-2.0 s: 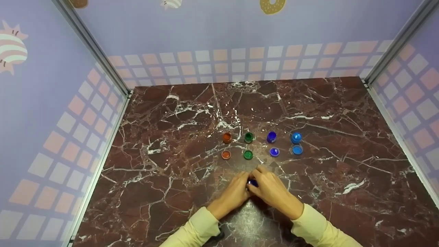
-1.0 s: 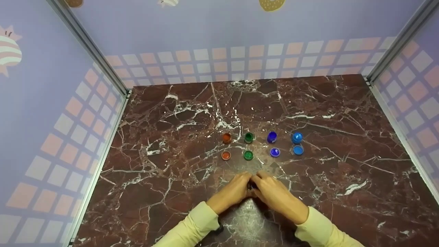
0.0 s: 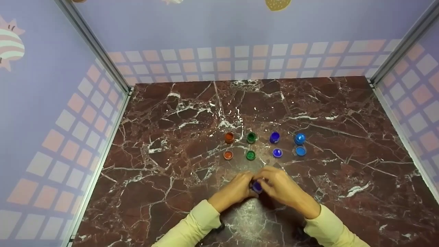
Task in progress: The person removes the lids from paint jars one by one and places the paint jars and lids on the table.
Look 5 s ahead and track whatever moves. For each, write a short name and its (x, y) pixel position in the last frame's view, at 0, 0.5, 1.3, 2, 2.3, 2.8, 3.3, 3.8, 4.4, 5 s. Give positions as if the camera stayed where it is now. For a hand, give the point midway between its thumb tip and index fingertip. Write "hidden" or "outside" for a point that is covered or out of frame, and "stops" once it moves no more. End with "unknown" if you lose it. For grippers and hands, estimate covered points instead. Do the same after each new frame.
right hand: (254, 178) (255, 178) (252, 184) (254, 188) (253, 188) (259, 172) (252, 180) (253, 182) (255, 187) (255, 179)

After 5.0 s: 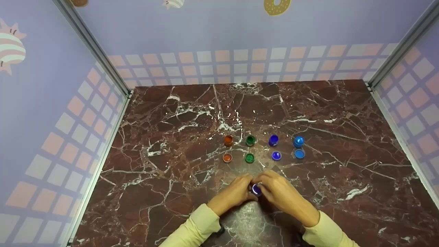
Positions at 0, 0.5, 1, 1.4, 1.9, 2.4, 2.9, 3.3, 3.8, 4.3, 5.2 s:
right hand: (254, 181) (255, 179) (252, 185) (251, 186) (251, 188) (251, 190) (256, 177) (251, 184) (253, 186) (251, 188) (255, 187)

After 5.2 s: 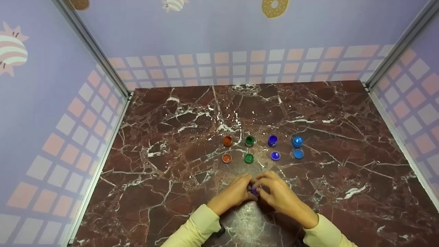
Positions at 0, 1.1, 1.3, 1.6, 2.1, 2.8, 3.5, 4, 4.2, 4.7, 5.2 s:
dark blue-violet paint jar: (252, 190) (251, 188) (250, 188) (250, 189) (250, 189) (251, 189) (251, 189) (253, 189) (254, 190) (248, 191) (235, 193)
dark blue-violet jar lid: (256, 191) (253, 187) (253, 187) (252, 189) (253, 189) (255, 189) (254, 187) (258, 188) (260, 187) (256, 187) (246, 188)
left hand: (254, 189) (252, 189) (252, 189) (253, 188) (253, 189) (253, 189) (252, 189) (253, 189) (254, 188) (247, 188) (234, 191)
right hand: (254, 186) (252, 184) (252, 185) (250, 187) (251, 189) (256, 178) (251, 186) (253, 186) (256, 186) (252, 183) (244, 184)

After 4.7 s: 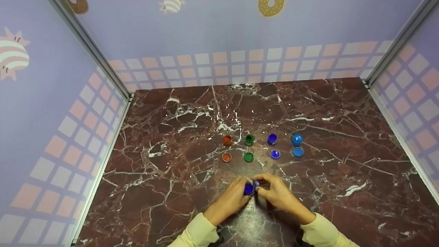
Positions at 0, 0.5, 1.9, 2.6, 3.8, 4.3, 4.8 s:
dark blue-violet paint jar: (248, 189) (235, 192) (207, 167) (205, 151) (202, 140) stops
dark blue-violet jar lid: (256, 185) (246, 187) (241, 204) (238, 200) (228, 185) (214, 171) (202, 168)
left hand: (247, 187) (234, 190) (207, 165) (205, 150) (203, 138) stops
right hand: (252, 181) (243, 183) (236, 203) (234, 200) (223, 184) (210, 170) (200, 166)

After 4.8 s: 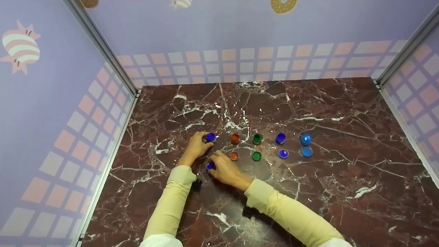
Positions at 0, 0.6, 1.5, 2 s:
right hand: (207, 164) (205, 160) (204, 159) (210, 155)

